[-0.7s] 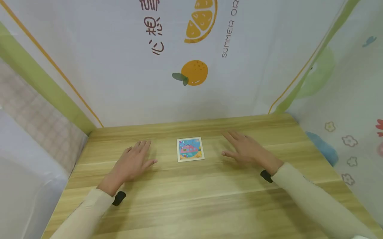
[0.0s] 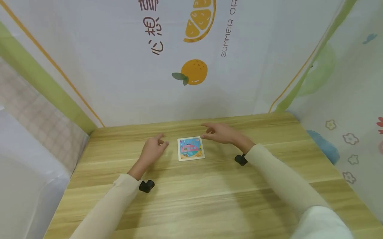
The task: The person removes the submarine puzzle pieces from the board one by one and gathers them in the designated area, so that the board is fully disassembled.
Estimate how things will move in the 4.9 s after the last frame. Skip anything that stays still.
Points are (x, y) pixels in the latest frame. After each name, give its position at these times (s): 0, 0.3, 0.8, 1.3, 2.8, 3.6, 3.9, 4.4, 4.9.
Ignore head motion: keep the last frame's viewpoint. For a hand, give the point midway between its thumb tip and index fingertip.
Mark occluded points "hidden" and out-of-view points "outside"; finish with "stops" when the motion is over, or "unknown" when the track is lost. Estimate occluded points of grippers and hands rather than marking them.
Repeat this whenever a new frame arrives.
blue and purple corner puzzle piece: (183, 143) (183, 143) (183, 143) (183, 143) (182, 142) (183, 142) (189, 138) (207, 134) (211, 134)
left hand: (163, 138) (168, 141) (171, 144) (174, 146) stops
right hand: (198, 131) (191, 132) (185, 137) (181, 140) (180, 143) (181, 141) (186, 136) (204, 131) (209, 132)

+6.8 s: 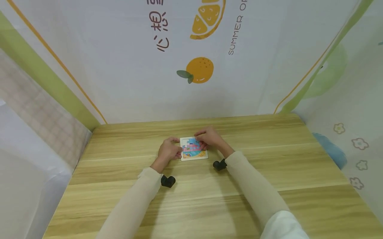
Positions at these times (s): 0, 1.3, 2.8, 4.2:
light blue edge puzzle piece: (193, 141) (192, 140) (196, 137) (224, 135)
right hand: (192, 138) (191, 141) (196, 137) (224, 134)

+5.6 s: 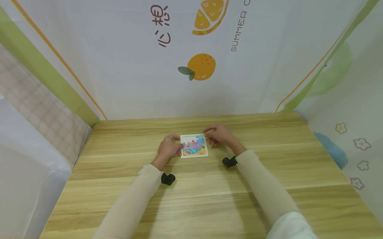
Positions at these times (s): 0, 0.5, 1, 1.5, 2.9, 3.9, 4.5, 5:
light blue corner puzzle piece: (200, 139) (200, 139) (200, 140) (200, 139) (216, 127) (236, 133) stops
right hand: (201, 134) (197, 139) (196, 139) (196, 140) (214, 127) (234, 130) (235, 132) (232, 129)

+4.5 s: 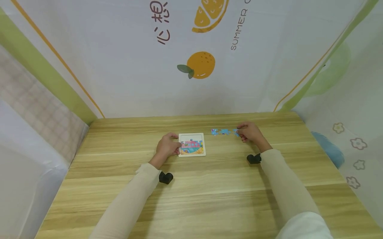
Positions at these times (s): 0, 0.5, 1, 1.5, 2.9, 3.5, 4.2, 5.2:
pink and blue submarine tail puzzle piece: (184, 144) (184, 144) (184, 144) (184, 144) (185, 141) (201, 134) (215, 141) (215, 142)
right hand: (234, 131) (230, 128) (209, 130) (192, 137) (184, 145) (201, 136) (214, 139) (215, 140)

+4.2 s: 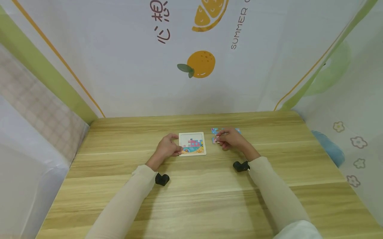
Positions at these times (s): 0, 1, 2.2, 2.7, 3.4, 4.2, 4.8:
pink submarine body puzzle piece: (192, 143) (192, 143) (192, 142) (192, 140) (205, 135) (228, 139) (228, 139)
right hand: (214, 138) (215, 139) (190, 143) (190, 144) (202, 136) (225, 137) (224, 139)

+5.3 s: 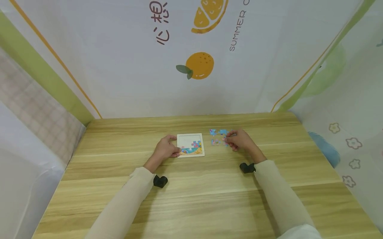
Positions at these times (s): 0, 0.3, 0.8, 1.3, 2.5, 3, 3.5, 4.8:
blue and pink submarine nose puzzle piece: (197, 144) (197, 144) (197, 144) (197, 144) (199, 141) (213, 135) (230, 133) (237, 142)
right hand: (223, 139) (216, 137) (200, 139) (195, 144) (197, 147) (210, 136) (228, 133) (236, 141)

